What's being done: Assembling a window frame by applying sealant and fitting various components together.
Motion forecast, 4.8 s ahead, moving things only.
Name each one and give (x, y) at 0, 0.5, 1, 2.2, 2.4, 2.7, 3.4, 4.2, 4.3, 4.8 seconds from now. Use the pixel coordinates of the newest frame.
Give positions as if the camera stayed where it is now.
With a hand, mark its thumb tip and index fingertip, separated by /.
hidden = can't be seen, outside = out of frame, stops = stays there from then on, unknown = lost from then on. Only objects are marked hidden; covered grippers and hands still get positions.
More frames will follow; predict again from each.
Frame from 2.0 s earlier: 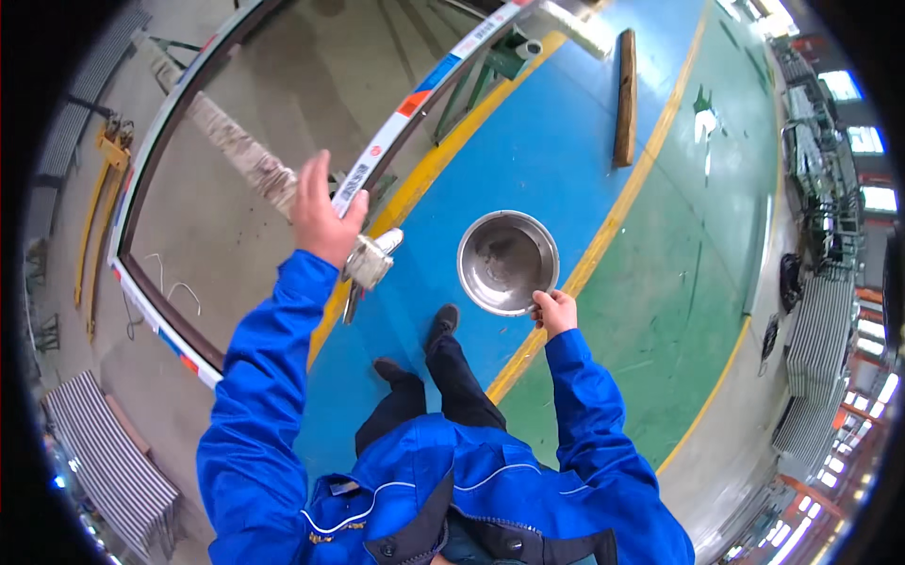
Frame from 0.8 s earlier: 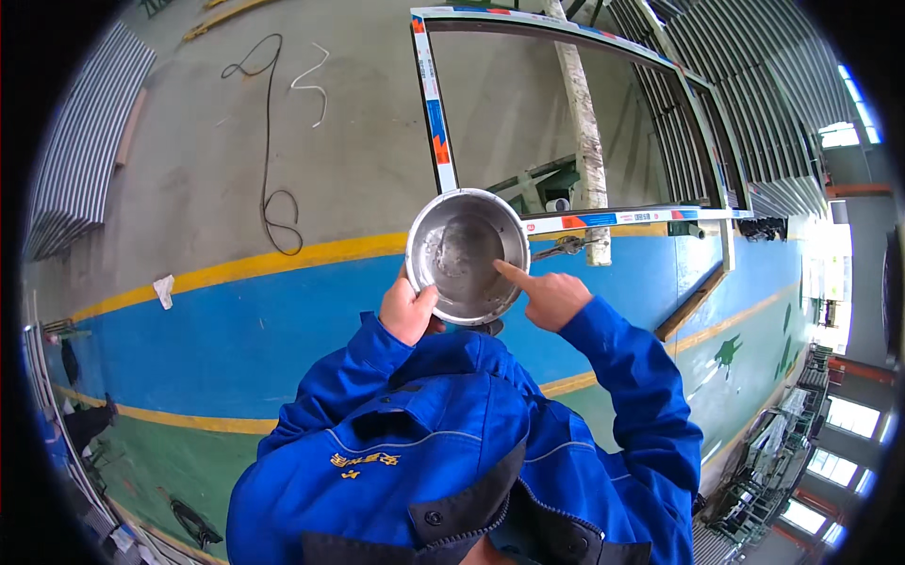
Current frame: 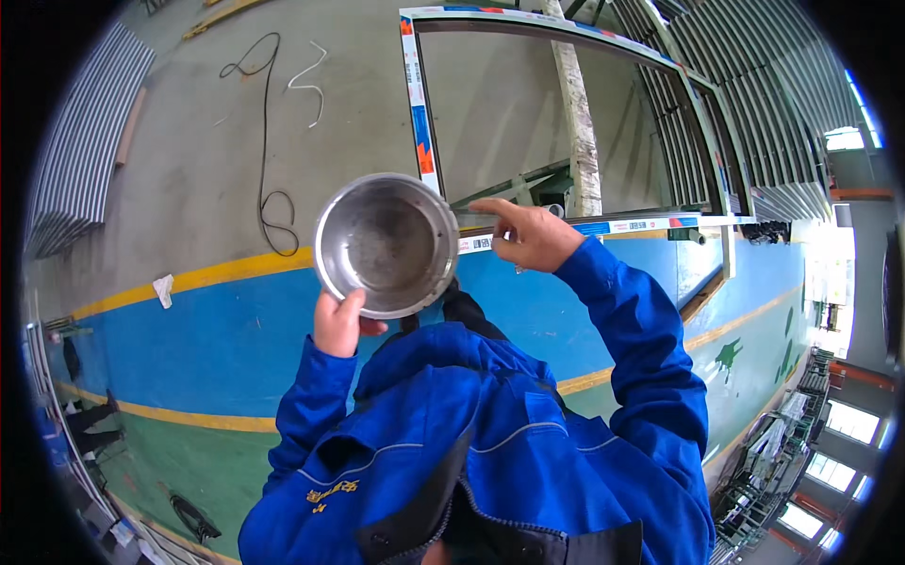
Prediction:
stainless steel bowl: (386, 246) (340, 258) (344, 268) (344, 278) (344, 276) (345, 273) (345, 272) (354, 271) (353, 273) (348, 267)
left hand: (359, 288)/(364, 276) (336, 307)/(343, 303) (340, 318)/(352, 315) (346, 327)/(360, 323) (347, 325)/(360, 321) (348, 322)/(361, 319) (348, 321)/(361, 319) (363, 316)/(379, 310) (362, 317)/(379, 311) (360, 307)/(377, 302)
right hand: (503, 248)/(478, 207) (488, 272)/(466, 232) (474, 275)/(452, 237) (474, 265)/(448, 248) (470, 267)/(444, 249) (476, 269)/(446, 251) (469, 264)/(439, 250) (469, 247)/(453, 244) (469, 246)/(453, 242) (466, 238)/(455, 235)

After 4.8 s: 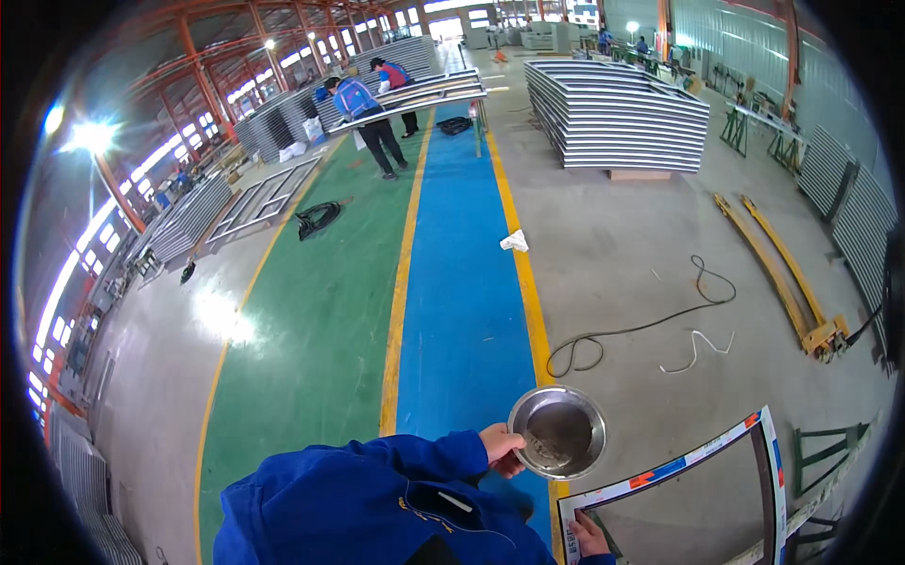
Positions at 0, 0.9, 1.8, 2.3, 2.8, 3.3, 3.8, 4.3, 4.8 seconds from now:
stainless steel bowl: (557, 432) (548, 430) (542, 413) (569, 391) (605, 365) (662, 331) (708, 331) (743, 342) (752, 345)
left hand: (524, 442)/(527, 456) (517, 442)/(521, 454) (506, 421)/(510, 432) (535, 386)/(544, 385) (573, 353)/(576, 362) (638, 314)/(634, 327) (689, 311)/(684, 323) (731, 322)/(725, 332) (742, 323)/(735, 332)
right hand: (573, 524)/(574, 516) (582, 511)/(579, 514) (596, 503)/(606, 486) (585, 454)/(586, 417) (613, 430)/(628, 390) (702, 445)/(730, 431) (722, 470)/(731, 484) (735, 428)/(737, 447) (748, 420)/(742, 433)

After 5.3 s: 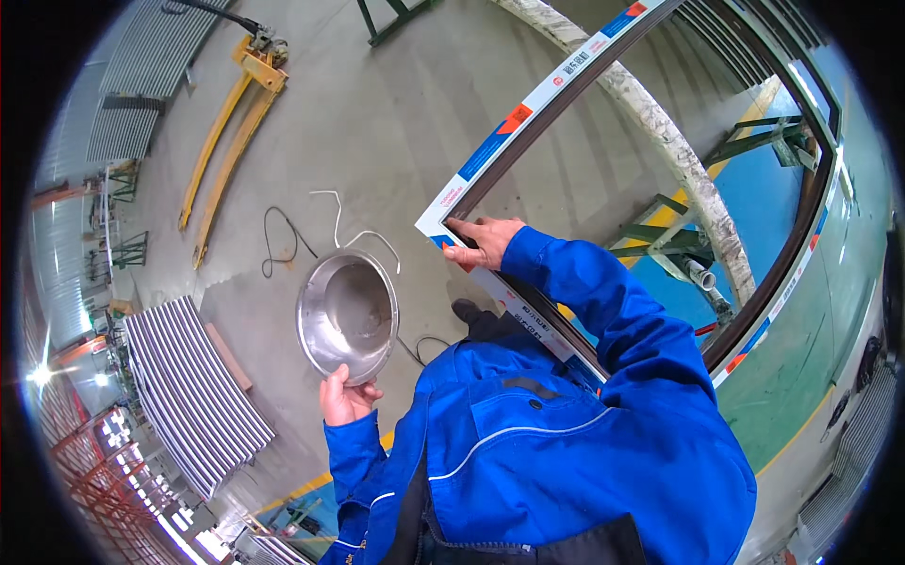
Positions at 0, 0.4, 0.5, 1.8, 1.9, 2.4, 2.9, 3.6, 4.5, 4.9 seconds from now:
stainless steel bowl: (348, 316) (350, 312) (350, 310) (355, 304) (357, 302) (359, 303) (353, 303) (497, 358) (713, 457) (741, 465)
left hand: (339, 366)/(352, 361) (342, 363)/(354, 356) (342, 363)/(355, 356) (346, 355)/(359, 348) (346, 354)/(359, 347) (348, 354)/(362, 347) (342, 355)/(353, 349) (448, 388)/(460, 374) (699, 459)/(702, 448) (738, 460)/(737, 453)
right hand: (450, 257)/(456, 222) (456, 256)/(455, 225) (456, 257)/(454, 225) (459, 262)/(452, 230) (458, 261)/(450, 229) (454, 252)/(445, 225) (478, 254)/(473, 225) (571, 436)/(564, 399) (704, 481)/(707, 474) (717, 490)/(731, 474)

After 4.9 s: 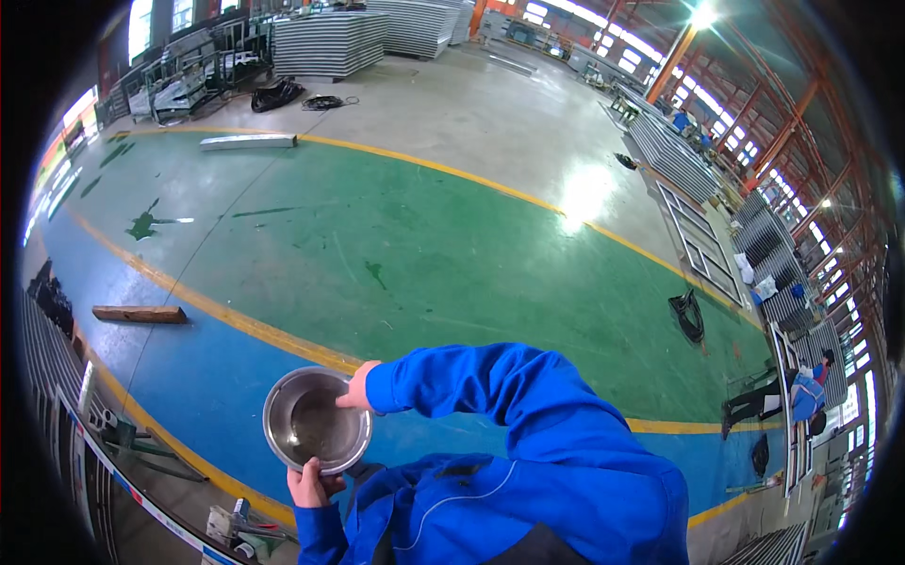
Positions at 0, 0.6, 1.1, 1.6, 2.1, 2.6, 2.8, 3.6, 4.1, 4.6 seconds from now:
stainless steel bowl: (318, 421) (249, 363) (199, 342) (150, 322) (105, 371) (100, 453) (110, 485) (139, 527) stops
left hand: (310, 460)/(310, 451) (244, 400)/(246, 394) (199, 372)/(201, 369) (159, 344)/(163, 341) (116, 381)/(119, 380) (111, 452)/(116, 450) (120, 482)/(125, 482) (142, 522)/(148, 520) stops
right hand: (371, 407)/(343, 404) (295, 343)/(271, 345) (220, 306)/(218, 310) (176, 281)/(150, 300) (108, 322)/(91, 347) (78, 401)/(72, 426) (79, 421)/(79, 441) (87, 422)/(99, 440) stops

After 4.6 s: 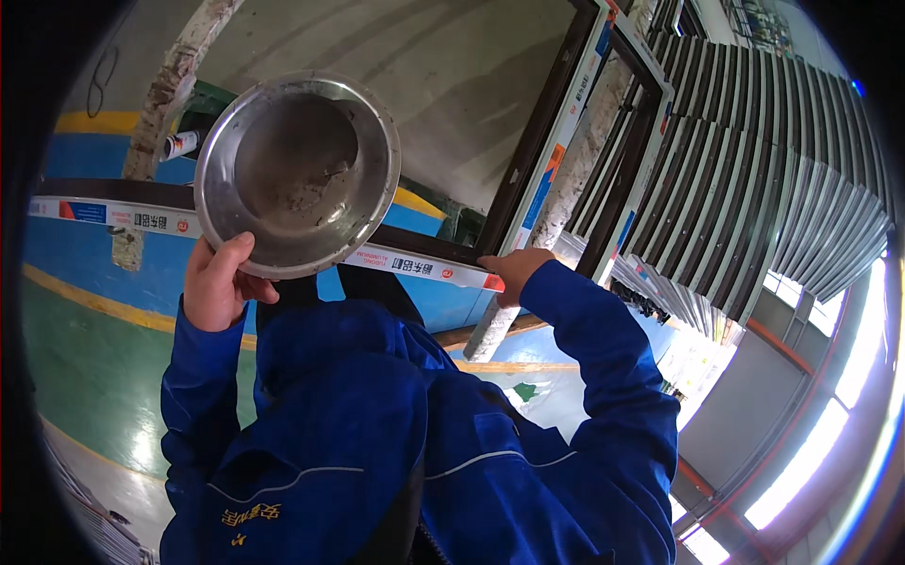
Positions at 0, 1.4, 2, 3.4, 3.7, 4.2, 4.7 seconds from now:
stainless steel bowl: (297, 175) (290, 174) (291, 175) (314, 161) (310, 155) (317, 154) (328, 145)
left hand: (242, 232)/(256, 222) (239, 233)/(251, 219) (239, 236)/(252, 224) (257, 207)/(268, 204) (255, 202)/(265, 198) (261, 200)/(271, 196) (298, 205)/(301, 180)
right hand: (506, 300)/(489, 262) (495, 287)/(493, 252) (492, 287)/(491, 247) (504, 294)/(492, 269) (498, 286)/(486, 267) (515, 285)/(503, 266) (515, 220)/(506, 163)

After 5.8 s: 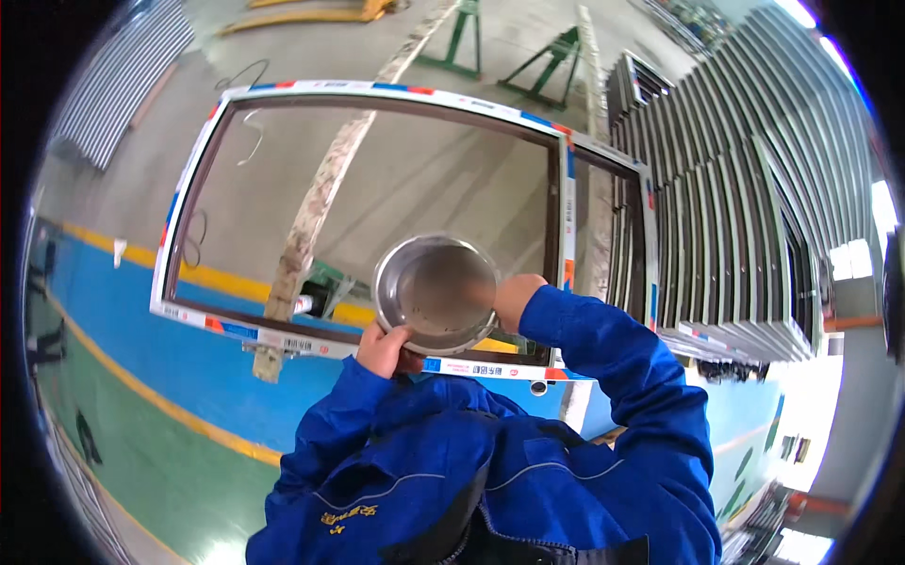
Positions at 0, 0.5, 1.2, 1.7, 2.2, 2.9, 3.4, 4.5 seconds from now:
stainless steel bowl: (437, 294) (401, 278) (367, 287) (374, 276) (374, 280) (372, 281) (375, 277) (365, 282)
left hand: (409, 326)/(412, 320) (369, 311)/(376, 304) (346, 327)/(349, 318) (350, 313)/(350, 302) (348, 318)/(349, 307) (352, 319)/(352, 308) (355, 315)/(354, 303) (348, 321)/(352, 312)
right hand: (502, 316)/(474, 288) (493, 268)/(484, 218) (521, 167)/(548, 154) (520, 151)/(555, 151) (518, 157)/(552, 157) (513, 163)/(549, 158) (513, 163)/(549, 153) (519, 143)/(542, 146)

